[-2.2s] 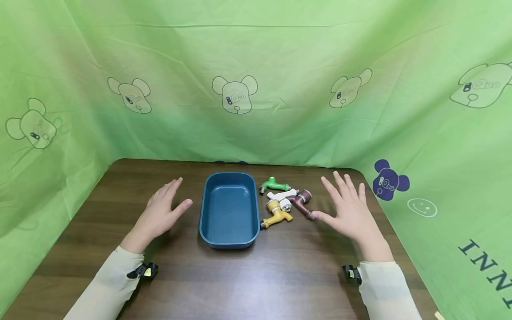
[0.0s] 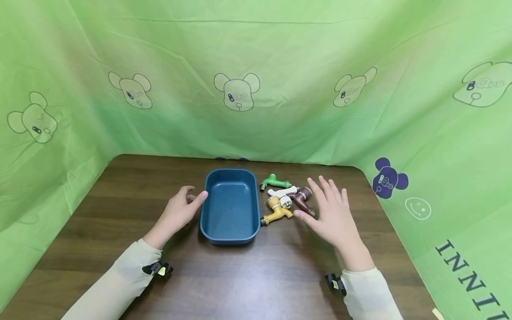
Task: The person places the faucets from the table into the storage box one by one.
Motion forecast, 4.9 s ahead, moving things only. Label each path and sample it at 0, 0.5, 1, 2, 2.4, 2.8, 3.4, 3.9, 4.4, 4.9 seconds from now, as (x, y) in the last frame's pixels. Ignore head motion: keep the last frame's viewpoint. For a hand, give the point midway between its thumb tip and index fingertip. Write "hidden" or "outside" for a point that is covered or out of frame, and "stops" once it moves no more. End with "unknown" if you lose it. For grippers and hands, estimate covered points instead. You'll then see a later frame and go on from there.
left hand: (213, 189) (216, 191) (219, 191) (221, 196) stops
right hand: (315, 195) (310, 198) (307, 200) (302, 204) (301, 206) (298, 206) (294, 209) (291, 210) (287, 211) (285, 211)

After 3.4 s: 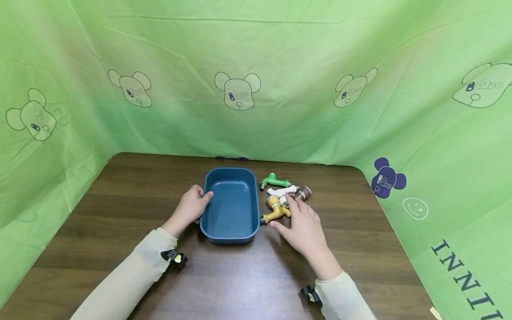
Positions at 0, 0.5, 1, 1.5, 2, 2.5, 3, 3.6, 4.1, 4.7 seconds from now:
right hand: (293, 209) (290, 210) (287, 210) (284, 210) stops

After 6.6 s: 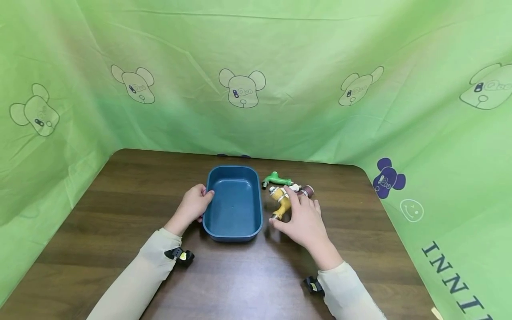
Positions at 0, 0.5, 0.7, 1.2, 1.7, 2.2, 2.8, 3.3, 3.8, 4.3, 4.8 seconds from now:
yellow faucet: (283, 202) (282, 198) (282, 197) (278, 193) (275, 190) (272, 186) (268, 181) (266, 177) (261, 173) (257, 171) (253, 169)
right hand: (291, 203) (290, 199) (289, 198) (286, 194) (283, 191) (280, 185) (277, 181) (274, 178) (269, 173) (265, 171) (262, 168)

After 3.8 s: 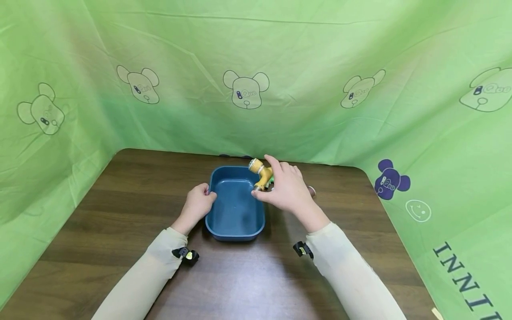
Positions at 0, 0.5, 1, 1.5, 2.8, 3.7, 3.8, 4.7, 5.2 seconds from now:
yellow faucet: (264, 173) (260, 171) (256, 169) (252, 167) (240, 166) (235, 168) (235, 168) (232, 174) (232, 176)
right hand: (272, 174) (269, 171) (265, 169) (260, 167) (249, 166) (244, 168) (244, 169) (241, 174) unknown

